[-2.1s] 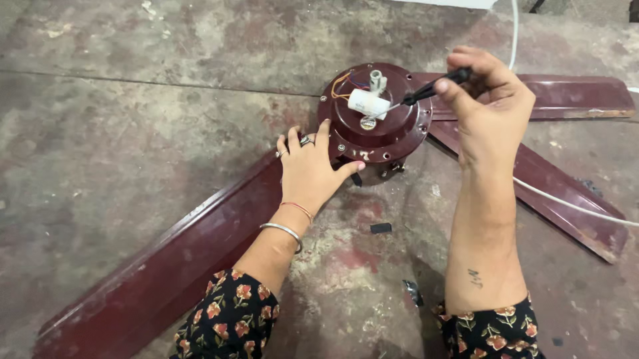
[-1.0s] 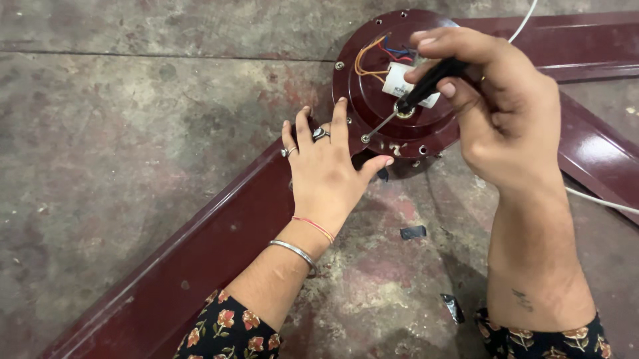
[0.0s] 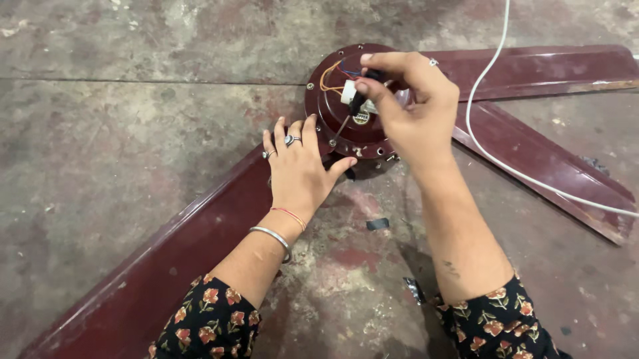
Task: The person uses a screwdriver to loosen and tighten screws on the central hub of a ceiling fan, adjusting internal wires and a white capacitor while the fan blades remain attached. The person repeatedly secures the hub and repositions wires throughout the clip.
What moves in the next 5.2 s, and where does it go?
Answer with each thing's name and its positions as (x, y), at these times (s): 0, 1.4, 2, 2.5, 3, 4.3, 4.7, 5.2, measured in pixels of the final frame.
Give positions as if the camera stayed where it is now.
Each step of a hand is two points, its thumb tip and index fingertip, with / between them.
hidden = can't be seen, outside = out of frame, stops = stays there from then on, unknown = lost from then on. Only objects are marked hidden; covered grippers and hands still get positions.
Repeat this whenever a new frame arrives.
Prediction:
right hand: (362, 82)/(372, 62) (342, 103)/(354, 74) (346, 101)/(369, 78) (361, 91)/(374, 70) (348, 92)/(354, 71) (346, 88)/(355, 67) (345, 91)/(363, 76) (353, 79)/(377, 72)

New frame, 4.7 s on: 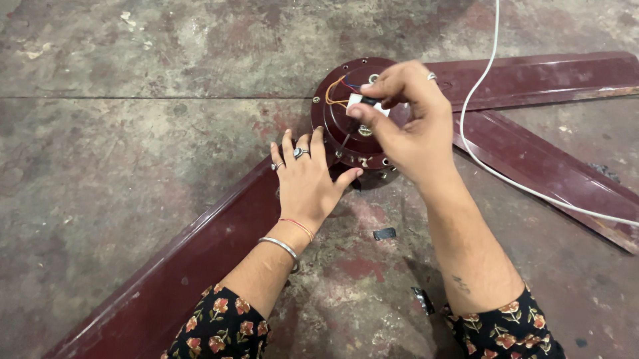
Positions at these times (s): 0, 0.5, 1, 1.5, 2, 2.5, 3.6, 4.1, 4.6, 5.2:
right hand: (352, 104)/(370, 89) (360, 93)/(383, 85) (369, 98)/(369, 84) (361, 101)/(364, 85) (366, 93)/(373, 78) (374, 102)/(379, 89) (358, 99)/(378, 84) (351, 104)/(377, 86) (355, 102)/(373, 84) (376, 100)/(380, 84)

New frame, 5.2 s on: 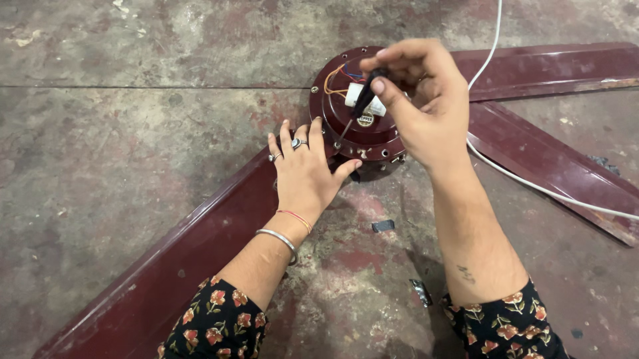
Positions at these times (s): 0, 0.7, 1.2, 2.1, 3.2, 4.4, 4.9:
black-handled screwdriver: (361, 104) (359, 104) (361, 105) (348, 100) (321, 104) (319, 123) (312, 120)
left hand: (359, 164)/(312, 118) (360, 164)/(313, 118) (360, 164)/(312, 118) (336, 128)/(331, 64) (323, 117)/(319, 74) (348, 120)/(334, 121) (325, 132)/(323, 104)
right hand: (378, 88)/(382, 70) (354, 97)/(373, 79) (369, 86)/(376, 71) (364, 92)/(365, 79) (340, 121)/(335, 103) (376, 300)/(372, 290) (362, 268)/(364, 259)

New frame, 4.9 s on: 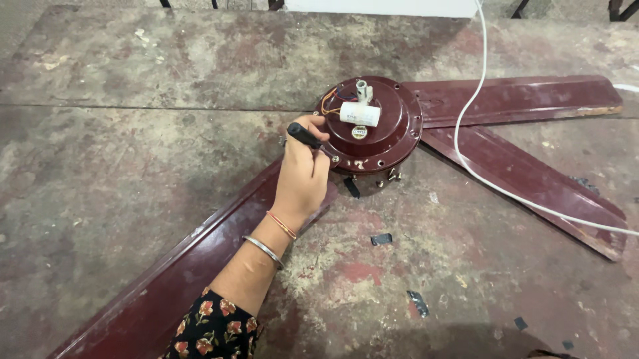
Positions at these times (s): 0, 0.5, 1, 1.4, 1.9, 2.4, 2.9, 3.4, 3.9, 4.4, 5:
black-handled screwdriver: (309, 140) (334, 125) (340, 120) (347, 124) (347, 127) (344, 121) (345, 120) (354, 124) (348, 119) (345, 121) (342, 123)
left hand: (320, 150)/(319, 126) (335, 144)/(327, 139) (332, 149)/(337, 133) (339, 150)/(331, 149) (343, 152)/(331, 148) (331, 159)/(336, 147) (337, 156)/(336, 148) (337, 156)/(341, 146) (335, 160)/(340, 147) (333, 161)/(337, 148) (331, 165)/(334, 155)
right hand: (351, 272)/(352, 263) (337, 148)/(353, 128) (343, 134)/(341, 116) (334, 141)/(339, 118) (334, 133)/(350, 103) (341, 129)/(353, 93) (352, 123)/(349, 90) (359, 114)/(361, 90) (353, 120)/(354, 82) (354, 123)/(350, 90) (343, 127)/(343, 84)

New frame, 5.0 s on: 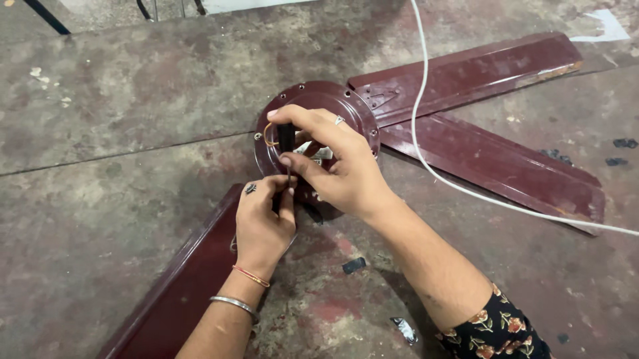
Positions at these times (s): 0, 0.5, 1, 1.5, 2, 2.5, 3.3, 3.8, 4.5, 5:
black-handled screwdriver: (288, 150) (285, 150) (284, 151) (276, 161) (275, 160) (277, 154) (277, 153) (276, 159) (325, 144) (319, 146)
left hand: (289, 192)/(289, 182) (291, 191)/(289, 184) (292, 192)/(289, 183) (287, 198)/(284, 185) (295, 194)/(284, 184) (290, 205)/(280, 182) (291, 206)/(282, 185) (294, 207)/(282, 188) (299, 218)/(279, 176) (301, 217)/(277, 183)
right hand: (288, 160)/(274, 115) (294, 162)/(273, 115) (286, 168)/(270, 111) (275, 188)/(258, 123) (288, 180)/(264, 128) (286, 173)/(274, 115) (291, 167)/(269, 107) (279, 176)/(267, 117) (312, 157)/(361, 109) (308, 156)/(355, 110)

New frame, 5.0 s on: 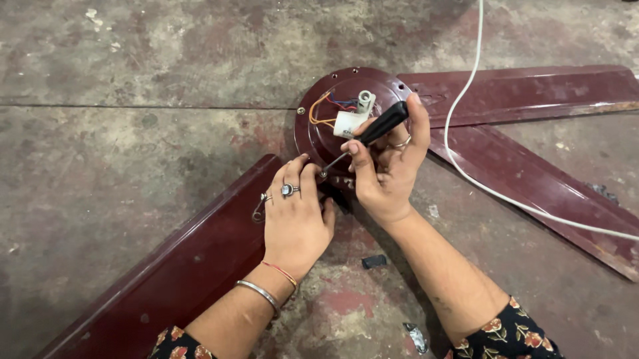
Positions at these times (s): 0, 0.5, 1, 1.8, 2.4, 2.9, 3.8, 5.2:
black-handled screwdriver: (367, 136) (358, 131) (341, 131) (343, 145) (354, 139) (341, 127) (343, 124) (350, 129)
maroon ceiling fan motor hub: (357, 130) (360, 129) (352, 132) (355, 142) (346, 134) (358, 129) (364, 129) (367, 128)
left hand: (329, 204)/(313, 165) (330, 204)/(314, 164) (322, 206)/(308, 167) (320, 202)/(322, 171) (328, 200)/(311, 162) (335, 194)/(318, 140) (340, 194)/(323, 143) (342, 191)/(321, 156)
right hand: (352, 144)/(415, 105) (342, 146)/(394, 91) (339, 151)/(359, 86) (338, 165)/(351, 102) (347, 149)/(375, 103) (341, 140)/(360, 89) (343, 137)/(350, 92) (349, 127)/(358, 100)

